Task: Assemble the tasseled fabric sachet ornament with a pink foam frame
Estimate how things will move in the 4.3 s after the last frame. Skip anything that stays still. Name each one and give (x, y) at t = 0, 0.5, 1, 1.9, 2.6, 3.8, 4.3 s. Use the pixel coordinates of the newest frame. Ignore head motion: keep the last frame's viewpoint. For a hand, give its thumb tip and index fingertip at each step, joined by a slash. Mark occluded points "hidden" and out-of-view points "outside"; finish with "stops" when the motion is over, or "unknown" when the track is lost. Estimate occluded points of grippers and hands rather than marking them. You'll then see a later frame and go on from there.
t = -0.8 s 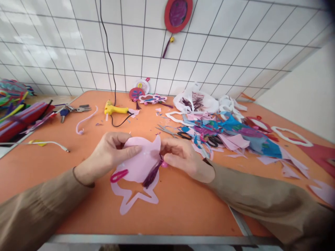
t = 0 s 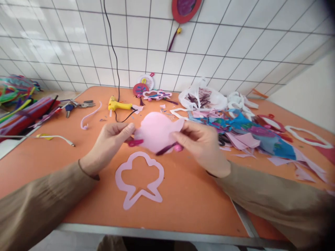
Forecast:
blue patterned fabric sachet with purple tassel: (157, 132) (156, 133) (152, 131) (150, 146) (148, 144) (147, 142) (148, 141)
pink flower-shaped foam frame: (140, 178) (137, 191) (127, 167) (114, 166) stops
left hand: (138, 126)/(137, 139) (134, 161)/(137, 164) (105, 140)/(112, 146) (137, 154)/(137, 161) (144, 158)/(144, 163) unknown
right hand: (172, 132)/(176, 139) (167, 139)/(163, 143) (163, 139)/(155, 140) (162, 140)/(155, 137) (148, 161)/(144, 151) (152, 159)/(143, 158) (151, 158)/(147, 159)

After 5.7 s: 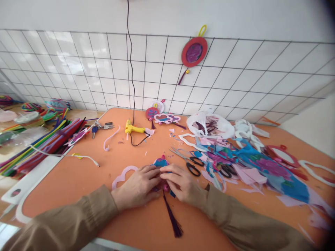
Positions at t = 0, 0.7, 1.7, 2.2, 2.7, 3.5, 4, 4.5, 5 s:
blue patterned fabric sachet with purple tassel: (162, 173) (163, 171) (160, 168) (158, 167) (151, 160) (151, 159) (152, 159) stops
yellow hot glue gun: (133, 128) (130, 128) (203, 113) (194, 131) (186, 148) (170, 166) (173, 170) stops
left hand: (163, 193)/(165, 184) (161, 183)/(162, 182) (150, 170)/(156, 164) (154, 162)/(157, 159) (148, 154)/(148, 155) (153, 150)/(154, 157) (154, 150)/(154, 157) (154, 152)/(154, 156) (158, 154)/(158, 156)
right hand: (169, 179)/(160, 178) (134, 130)/(135, 126) (184, 122)/(190, 119) unknown

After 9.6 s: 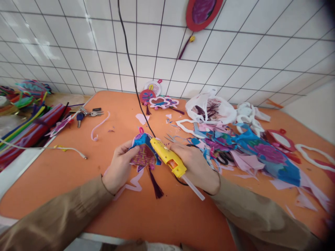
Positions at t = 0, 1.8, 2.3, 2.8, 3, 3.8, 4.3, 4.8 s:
blue patterned fabric sachet with purple tassel: (144, 151) (142, 164) (158, 182) (150, 163) (146, 154) (150, 156) stops
pink flower-shaped foam frame: (125, 177) (125, 177) (143, 153) (158, 133) (164, 125) (150, 156) stops
yellow hot glue gun: (169, 157) (142, 138) stops
left hand: (144, 148)/(146, 146) (132, 147)/(133, 144) (149, 163)/(150, 163) (142, 152)/(145, 148) (140, 146)/(140, 146) (143, 147)/(149, 148) (141, 142)/(149, 144) (152, 152)/(155, 147)

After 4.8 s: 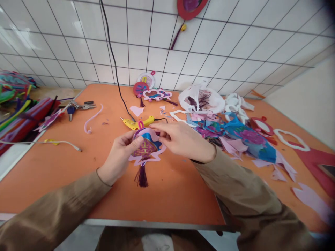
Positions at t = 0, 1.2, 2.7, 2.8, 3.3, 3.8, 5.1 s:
left hand: (146, 137)/(149, 134) (147, 136)/(151, 138) (144, 135)/(146, 137) (144, 135)/(147, 137) (145, 135)/(146, 132) (144, 135)/(141, 140) (143, 135)/(141, 142)
right hand: (161, 136)/(147, 131) (146, 131)/(144, 138) (167, 112)/(166, 113) (166, 112)/(162, 116) (146, 130)/(151, 142) (146, 132)/(152, 143) (146, 134)/(146, 140)

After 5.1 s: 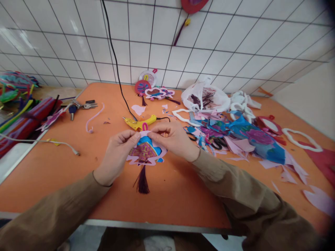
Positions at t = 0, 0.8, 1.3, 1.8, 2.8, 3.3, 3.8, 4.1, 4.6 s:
blue patterned fabric sachet with purple tassel: (145, 148) (145, 149) (144, 147) (149, 145) (146, 138) (155, 145) (153, 152) (153, 152) (153, 149)
pink flower-shaped foam frame: (145, 148) (145, 149) (145, 147) (149, 145) (146, 138) (155, 145) (153, 152) (153, 152) (152, 149)
left hand: (145, 135)/(142, 142) (146, 136)/(143, 141) (144, 133)/(139, 147) (142, 131)/(143, 145) (137, 129)/(136, 141) (148, 137)/(146, 144) (147, 140)/(148, 148) (146, 142)/(146, 147) (146, 140)/(144, 149)
right hand: (148, 134)/(148, 140) (148, 135)/(147, 142) (148, 133)/(146, 139) (150, 128)/(153, 135) (154, 135)/(157, 135) (163, 140)/(161, 141) (160, 146)/(159, 143) (160, 146)/(159, 142) (165, 139)/(161, 137)

